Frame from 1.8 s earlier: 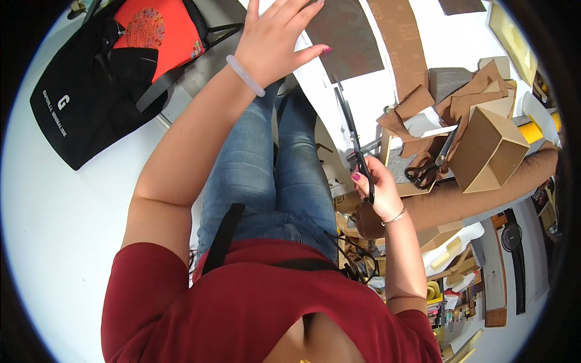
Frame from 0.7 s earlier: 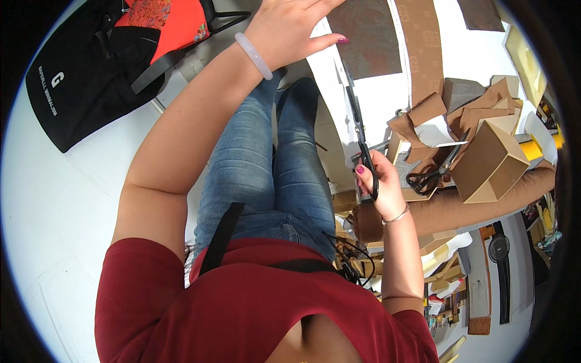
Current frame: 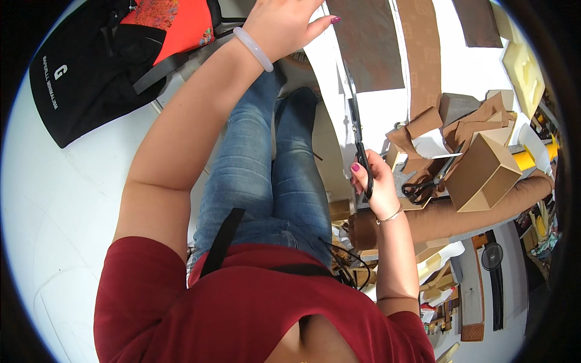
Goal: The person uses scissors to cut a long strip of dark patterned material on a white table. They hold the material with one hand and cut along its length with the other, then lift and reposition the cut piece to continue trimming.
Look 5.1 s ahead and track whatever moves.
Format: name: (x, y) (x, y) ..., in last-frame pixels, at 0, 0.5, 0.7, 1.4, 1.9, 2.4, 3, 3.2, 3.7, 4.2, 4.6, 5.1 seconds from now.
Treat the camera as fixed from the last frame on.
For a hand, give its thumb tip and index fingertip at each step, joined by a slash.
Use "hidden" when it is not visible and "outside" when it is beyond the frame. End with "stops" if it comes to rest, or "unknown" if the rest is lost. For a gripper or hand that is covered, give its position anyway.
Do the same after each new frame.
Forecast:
black-handled scissors: (357, 131) (357, 120) (357, 121) (358, 114) (361, 105) (361, 93) (360, 70) (359, 59) (353, 51) (348, 49) (344, 39) (340, 29)
left hand: (330, 17)/outside (323, 9)/outside (322, 7)/outside (318, 13)/outside (318, 9)/outside outside outside outside outside outside outside outside
right hand: (350, 164)/(358, 171) (350, 154)/(358, 161) (349, 153)/(358, 160) (351, 137)/(354, 144) (349, 128)/(355, 135) (350, 114)/(354, 124) (350, 93)/(356, 105) (351, 86)/(358, 97) (350, 86)/(356, 93) (343, 83)/(349, 90) (340, 75)/(348, 82) (337, 63)/(345, 71)

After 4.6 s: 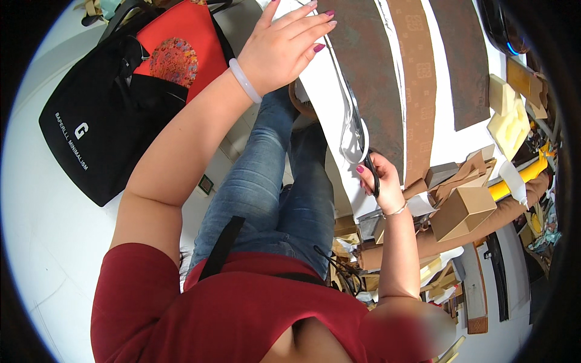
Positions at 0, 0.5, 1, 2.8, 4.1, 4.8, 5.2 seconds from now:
black-handled scissors: (359, 132) (357, 125) (354, 117) (351, 82) (334, 33) stops
left hand: (313, 49)/(332, 25) (307, 42)/(326, 17) (302, 37)/(323, 12) outside outside outside outside
right hand: (355, 168)/(360, 169) (354, 160)/(359, 162) (351, 148)/(357, 153) (347, 114)/(353, 117) (339, 66)/(346, 77) (338, 68)/(345, 76) (333, 65)/(343, 75)

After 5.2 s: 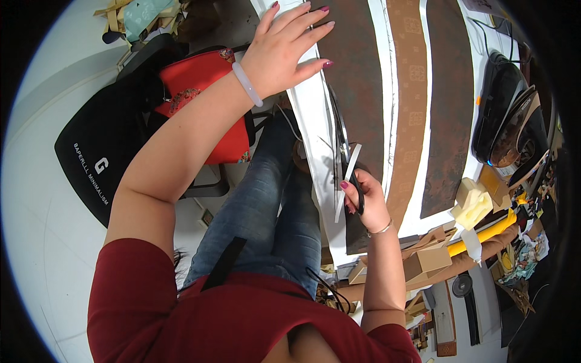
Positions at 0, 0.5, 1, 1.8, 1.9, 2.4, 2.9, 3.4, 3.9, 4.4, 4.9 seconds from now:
black-handled scissors: (345, 151) (344, 144) (343, 136) (342, 125) (341, 119) (335, 113) (334, 107) (335, 97) (335, 79) (334, 70) (330, 61)
right hand: (340, 184)/(345, 187) (338, 178)/(344, 182) (337, 170)/(344, 175) (337, 158)/(343, 165) (337, 153)/(342, 159) (329, 148)/(337, 154) (326, 140)/(332, 149) (326, 133)/(334, 141) (328, 114)/(335, 122) (327, 105)/(335, 113) (327, 91)/(332, 106)

